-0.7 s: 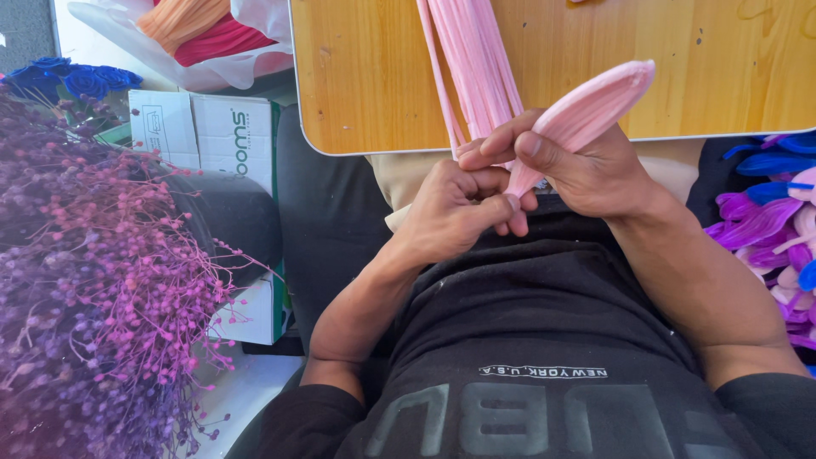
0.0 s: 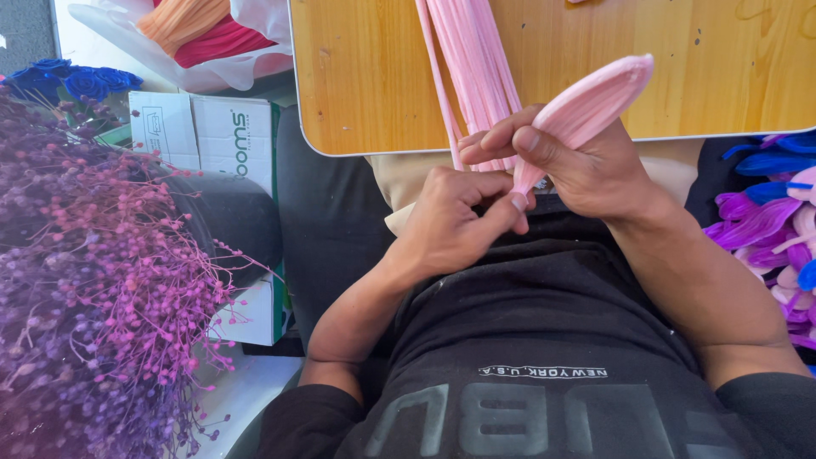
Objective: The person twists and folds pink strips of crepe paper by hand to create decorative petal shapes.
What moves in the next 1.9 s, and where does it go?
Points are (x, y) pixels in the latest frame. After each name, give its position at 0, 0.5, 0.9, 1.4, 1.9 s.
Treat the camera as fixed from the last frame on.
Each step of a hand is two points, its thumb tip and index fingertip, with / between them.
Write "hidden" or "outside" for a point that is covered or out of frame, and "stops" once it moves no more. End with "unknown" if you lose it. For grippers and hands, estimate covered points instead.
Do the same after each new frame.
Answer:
pink pipe-cleaner petal: (584, 111) (587, 107) (595, 91) (606, 91) (586, 127)
left hand: (521, 197)/(526, 219) (513, 171)/(497, 186) (512, 168)/(494, 185) (520, 167)/(500, 184) (526, 185)/(530, 215)
right hand: (507, 134)/(480, 144) (517, 124)/(489, 130) (531, 104)/(508, 116) (533, 112)/(505, 116) (518, 157)/(475, 149)

